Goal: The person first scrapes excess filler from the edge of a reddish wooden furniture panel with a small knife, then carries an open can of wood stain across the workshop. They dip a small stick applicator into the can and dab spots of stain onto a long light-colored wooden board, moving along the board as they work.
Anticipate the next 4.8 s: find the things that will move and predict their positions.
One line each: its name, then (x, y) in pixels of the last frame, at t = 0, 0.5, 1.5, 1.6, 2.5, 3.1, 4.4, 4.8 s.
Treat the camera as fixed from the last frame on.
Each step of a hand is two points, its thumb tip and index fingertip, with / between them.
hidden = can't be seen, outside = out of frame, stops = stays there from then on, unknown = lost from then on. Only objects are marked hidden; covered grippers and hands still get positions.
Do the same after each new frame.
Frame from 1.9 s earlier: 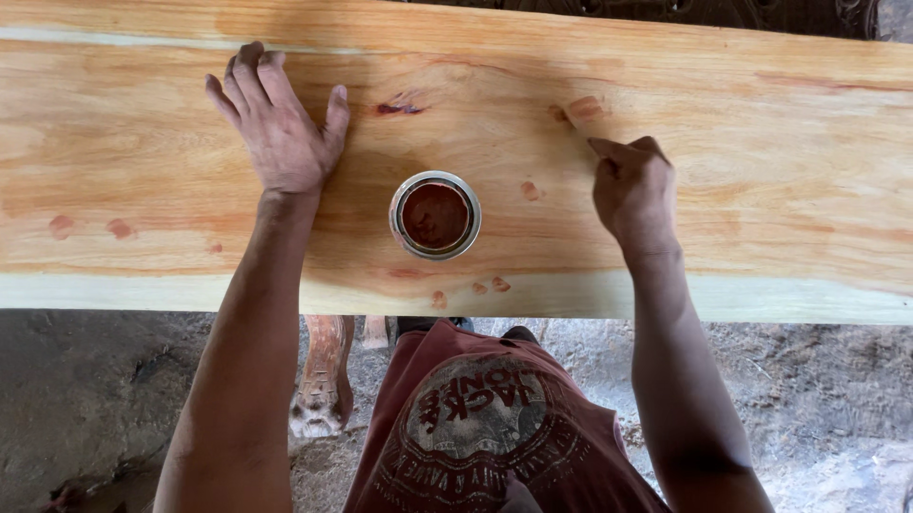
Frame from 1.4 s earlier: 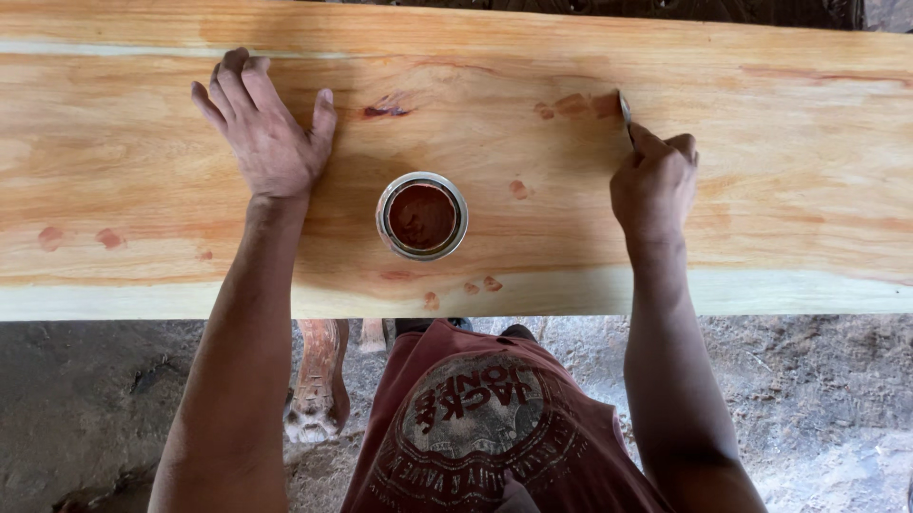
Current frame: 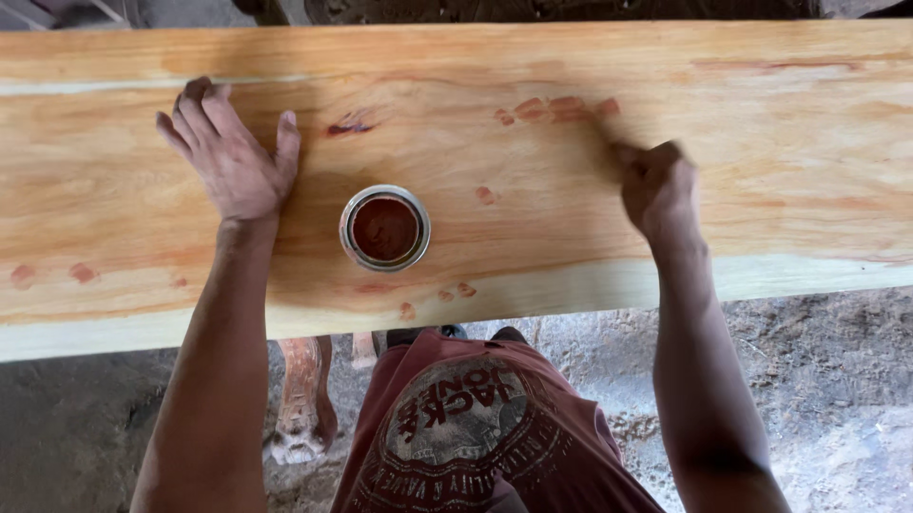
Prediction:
open tin can of reddish-brown wood stain: (385, 228) (385, 228) (385, 228) (385, 228) (385, 228) (385, 228) (339, 240) (340, 240)
small thin knife-like applicator: (609, 137) (706, 193) (701, 200) (697, 186) (701, 125) (613, 209) (489, 148) (468, 126)
left hand: (281, 125)/(226, 94) (269, 126)/(221, 93) (268, 127)/(221, 97) (266, 126)/(220, 98) (273, 130)/(223, 96) (375, 256)/(309, 182) (384, 263)/(308, 206) (386, 270)/(302, 210)
right hand: (639, 167)/(623, 144) (724, 224)/(715, 198) (703, 226)/(692, 206) (716, 216)/(703, 198) (717, 145)/(718, 129) (625, 228)/(622, 213) (512, 162)/(495, 140) (499, 154)/(475, 129)

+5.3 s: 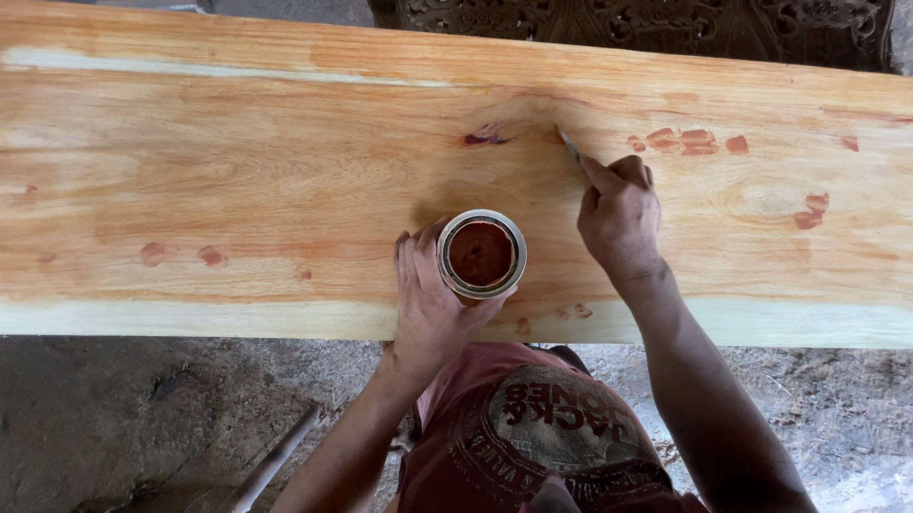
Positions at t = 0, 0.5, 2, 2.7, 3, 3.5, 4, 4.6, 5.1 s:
open tin can of reddish-brown wood stain: (481, 255) (481, 255) (478, 256) (472, 255) (465, 254) (517, 260) (696, 315) (770, 262) (757, 265)
small thin knife-like applicator: (575, 152) (541, 144) (631, 145) (611, 144) (644, 147) (683, 268) (777, 336) outside (876, 359)
left hand: (513, 288)/(451, 220) (509, 289)/(448, 221) (510, 288)/(450, 221) (504, 289)/(453, 225) (499, 291)/(453, 226) (532, 286)/(505, 220) (693, 337)/(718, 274) (794, 297)/(780, 228) (775, 303)/(767, 231)
right hand: (588, 184)/(575, 162) (560, 176)/(543, 153) (649, 165)/(634, 144) (647, 166)/(626, 135) (672, 182)/(652, 143) (727, 290)/(696, 272) (808, 351)/(808, 341) outside (908, 393)/(899, 375)

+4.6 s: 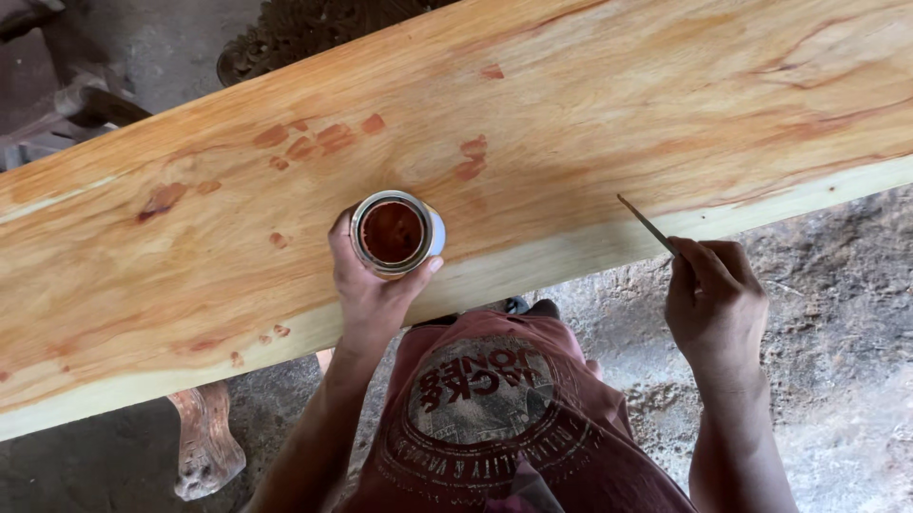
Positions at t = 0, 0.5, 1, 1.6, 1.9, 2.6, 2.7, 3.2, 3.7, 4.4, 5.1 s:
open tin can of reddish-brown wood stain: (395, 234) (394, 238) (393, 238) (392, 236) (379, 254) (305, 316) (305, 316) (288, 308) (282, 306) (495, 225) (536, 221)
small thin knife-like applicator: (655, 232) (633, 275) (625, 260) (785, 251) (588, 267) (524, 282) (505, 285) (500, 278) (476, 277) (633, 79) (624, 98)
left hand: (437, 257)/(363, 204) (433, 267)/(361, 209) (430, 268)/(362, 209) (429, 268)/(369, 206) (414, 284)/(344, 226) (352, 341)/(256, 293) (351, 341)/(256, 293) (334, 332)/(241, 283) (325, 326)/(238, 280) (536, 241)/(453, 202) (577, 241)/(501, 188)
right hand: (681, 255)/(676, 244) (671, 303)/(655, 287) (668, 273)/(657, 271) (804, 293)/(785, 291) (613, 284)/(609, 282) (541, 292)/(524, 284) (533, 301)/(522, 291) (519, 302)/(500, 289) (507, 298)/(491, 290) (667, 93)/(644, 77) (655, 114)/(618, 94)

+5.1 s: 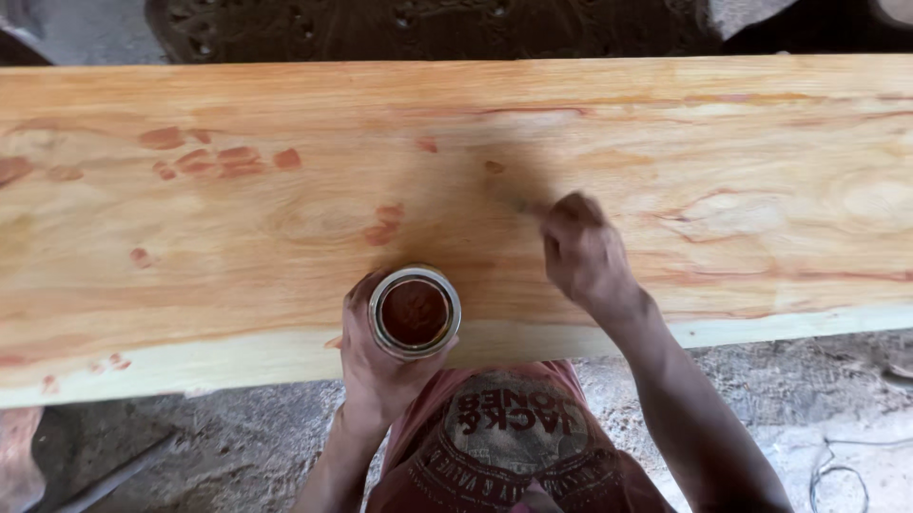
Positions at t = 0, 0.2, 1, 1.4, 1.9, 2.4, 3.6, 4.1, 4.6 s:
open tin can of reddish-brown wood stain: (414, 312) (418, 310) (542, 306) (557, 304) (551, 308) (595, 315) (788, 280) (799, 279) (798, 277)
small thin knife-like applicator: (528, 208) (593, 217) (613, 317) (698, 318) (716, 301) (758, 359) (890, 299) (906, 300) (862, 326)
left hand: (451, 337)/(384, 274) (455, 334)/(403, 273) (545, 334)/(521, 256) (570, 336)/(546, 257) (566, 338)/(536, 259) (605, 356)/(589, 266) (797, 316)/(780, 240) (813, 315)/(788, 239) (810, 315)/(789, 237)
right hand: (551, 230)/(523, 204) (604, 233)/(587, 216) (662, 332)/(640, 310) (746, 337)/(733, 329) (736, 337)/(734, 316) (767, 391)/(762, 378) outside/(899, 307) (906, 324)/(894, 299) (903, 346)/(882, 328)

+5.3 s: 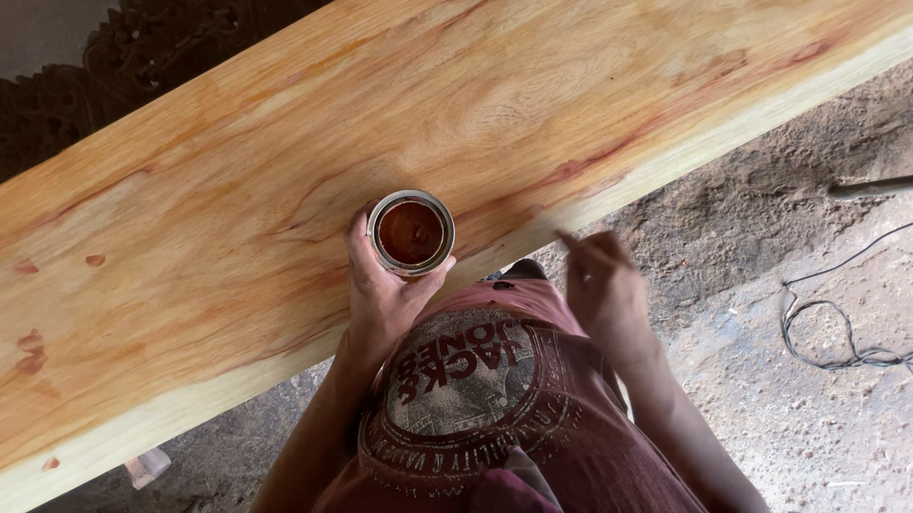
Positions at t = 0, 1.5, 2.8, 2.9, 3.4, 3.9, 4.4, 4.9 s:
open tin can of reddish-brown wood stain: (411, 232) (410, 231) (479, 98) stops
small thin knife-like applicator: (555, 231) (556, 46) outside outside outside outside outside outside
left hand: (450, 259)/(374, 203) (452, 255)/(389, 205) (521, 125)/(467, 71) stops
right hand: (570, 250)/(551, 234) (606, 38)/(589, 21) outside outside outside outside outside outside

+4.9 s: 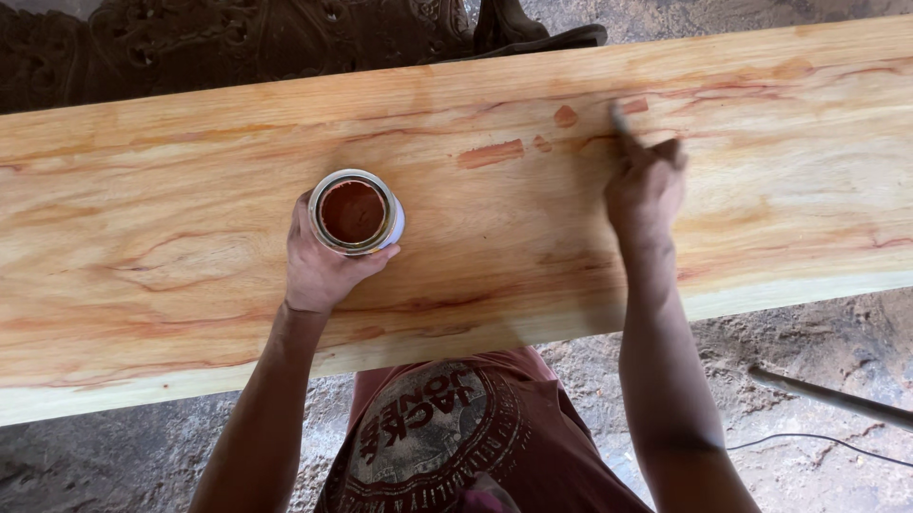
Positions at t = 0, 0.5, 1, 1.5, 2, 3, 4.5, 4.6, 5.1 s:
open tin can of reddish-brown wood stain: (355, 212) (365, 204) (375, 192) (363, 203) (462, 205) (521, 209) (524, 209) (525, 210) (510, 210)
small thin knife-like applicator: (622, 125) (544, 161) (380, 191) (460, 220) (727, 204) (728, 121) (714, 61) (696, 62) (722, 163)
left hand: (398, 246)/(344, 188) (405, 248)/(357, 184) (403, 234)/(341, 174) (398, 246)/(352, 183) (483, 253)/(464, 189) (524, 256)/(516, 183) (526, 254)/(521, 183) (527, 254)/(522, 184) (521, 254)/(511, 190)
right hand: (635, 159)/(623, 132) (568, 181)/(551, 163) (399, 201)/(379, 185) (505, 229)/(491, 217) (742, 232)/(735, 217) (735, 151)/(728, 129) (720, 86)/(713, 73) (717, 85)/(705, 69) (733, 199)/(730, 186)

